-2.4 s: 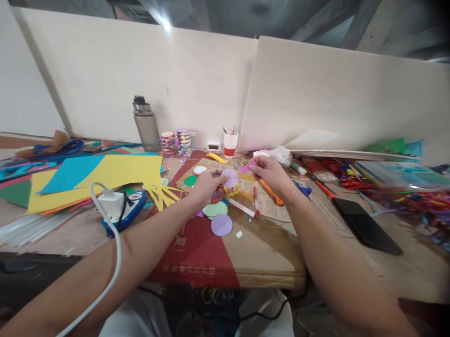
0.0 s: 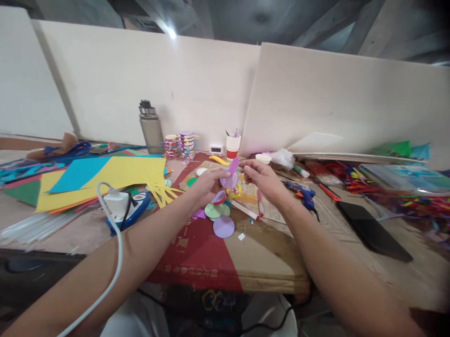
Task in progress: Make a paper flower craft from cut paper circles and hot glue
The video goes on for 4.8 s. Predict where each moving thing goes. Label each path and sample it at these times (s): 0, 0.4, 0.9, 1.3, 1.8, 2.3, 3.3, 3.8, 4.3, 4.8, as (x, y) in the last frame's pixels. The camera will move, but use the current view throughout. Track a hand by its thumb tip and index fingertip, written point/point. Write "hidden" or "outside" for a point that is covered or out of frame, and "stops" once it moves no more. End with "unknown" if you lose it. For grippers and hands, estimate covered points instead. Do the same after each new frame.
teal and lavender paper disc: (229, 180) (231, 182) (240, 165) (237, 176) (238, 174) (234, 177) (235, 175) (235, 176) (234, 178) (233, 182)
purple paper strip: (234, 166) (238, 166) (254, 155) (243, 162) (243, 160) (239, 163) (237, 161) (237, 161) (234, 165) (235, 169)
lavender paper circle: (219, 197) (219, 197) (219, 197) (219, 195) (224, 176) hidden hidden hidden hidden hidden
left hand: (234, 175)/(231, 173) (237, 178)/(238, 174) (229, 174)/(224, 178) (217, 192)/(219, 193) (223, 173)/(223, 171) (230, 177)/(231, 174) unknown
right hand: (243, 169)/(238, 167) (236, 178)/(230, 173) (243, 167)/(248, 170) (240, 173)/(245, 175) (242, 171)/(246, 174) (237, 175)/(241, 176) (241, 171)/(243, 172) (241, 172)/(244, 173) (238, 175)/(240, 172) (236, 176)/(239, 176)

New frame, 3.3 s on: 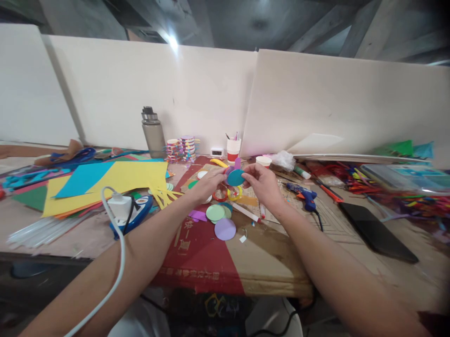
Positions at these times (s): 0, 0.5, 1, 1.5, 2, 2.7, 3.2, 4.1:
teal and lavender paper disc: (236, 178) (236, 179) (235, 181) (234, 184) (238, 189) (235, 183) (237, 184) (235, 181)
purple paper strip: (238, 164) (237, 164) (235, 168) (236, 171) (239, 174) (234, 170) (238, 170) (239, 165)

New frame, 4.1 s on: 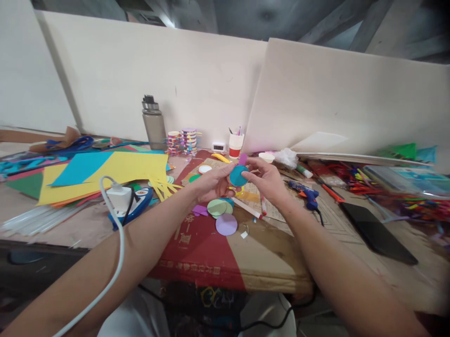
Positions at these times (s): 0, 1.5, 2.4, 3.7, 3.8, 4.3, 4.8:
teal and lavender paper disc: (238, 176) (240, 171) (238, 171) (232, 171) (230, 171) stops
left hand: (239, 165)/(245, 170) (242, 172)/(242, 162) (242, 170)/(240, 166) (241, 168)/(237, 167) (241, 168)/(235, 166) (240, 168)/(234, 169) (242, 173)/(234, 168)
right hand: (241, 173)/(240, 165) (243, 170)/(249, 173) (242, 170)/(247, 167) (241, 172)/(241, 167) (239, 174)/(239, 168) (239, 172)/(238, 165) (237, 179)/(237, 173)

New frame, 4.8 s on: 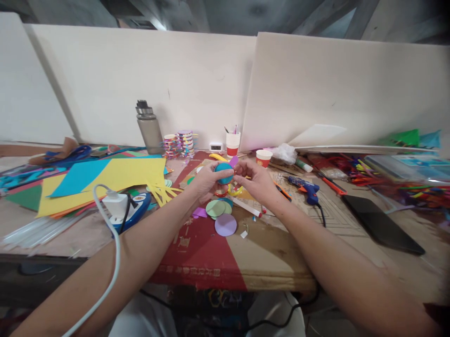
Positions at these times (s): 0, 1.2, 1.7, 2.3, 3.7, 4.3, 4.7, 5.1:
teal and lavender paper disc: (224, 173) (229, 172) (231, 175) (233, 174) (235, 177) (234, 176) (229, 174) (230, 174)
purple paper strip: (233, 162) (236, 163) (238, 168) (243, 164) (241, 165) (238, 165) (232, 159) (232, 159)
left hand: (238, 172)/(230, 168) (229, 166)/(231, 163) (232, 168)/(236, 162) (231, 167)/(238, 162) (238, 171)/(241, 167) (240, 173)/(239, 169) (234, 168)/(233, 167) (234, 168)/(232, 165)
right hand: (233, 178)/(234, 172) (238, 174)/(240, 167) (237, 174)/(238, 171) (238, 173)/(240, 170) (240, 175)/(244, 170) (236, 174)/(243, 172) (236, 172)/(238, 169) (239, 171)/(235, 168)

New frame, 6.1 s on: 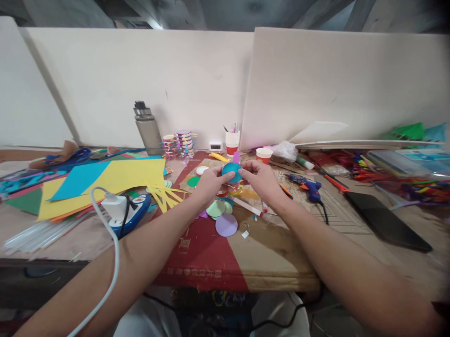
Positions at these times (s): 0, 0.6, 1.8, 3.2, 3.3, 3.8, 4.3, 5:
teal and lavender paper disc: (232, 173) (234, 176) (234, 176) (198, 154) stops
purple paper strip: (236, 158) (236, 160) (236, 160) (188, 143) (187, 142) (191, 144) stops
left hand: (240, 173)/(236, 174) (240, 176)/(234, 179) (232, 165)/(232, 173) (196, 153)/(192, 153) stops
right hand: (238, 172)/(238, 170) (236, 175)/(237, 173) (238, 171)/(240, 168) (208, 204)/(206, 202) (202, 210)/(201, 203) (190, 215)/(197, 212) (197, 202)/(199, 208) (208, 190)/(208, 200)

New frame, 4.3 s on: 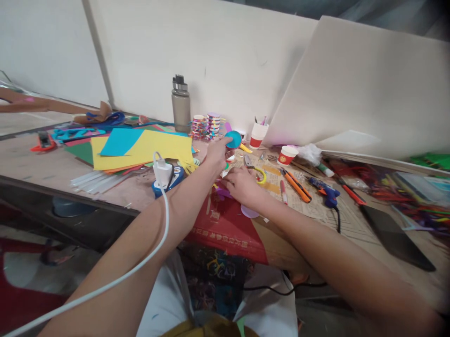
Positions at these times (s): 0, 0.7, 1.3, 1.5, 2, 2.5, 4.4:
purple paper strip: hidden (229, 178) (223, 209) (223, 209) (223, 209) (223, 209) (220, 212)
purple paper strip: hidden hidden (225, 193) (225, 193) (227, 187) (230, 202) hidden
right hand: (224, 181)/(223, 187) (238, 172)/(236, 182) (229, 189)/(227, 190) (228, 196)/(227, 193) (234, 185)/(231, 189) (229, 190)/(228, 193) (223, 212)/(221, 210)

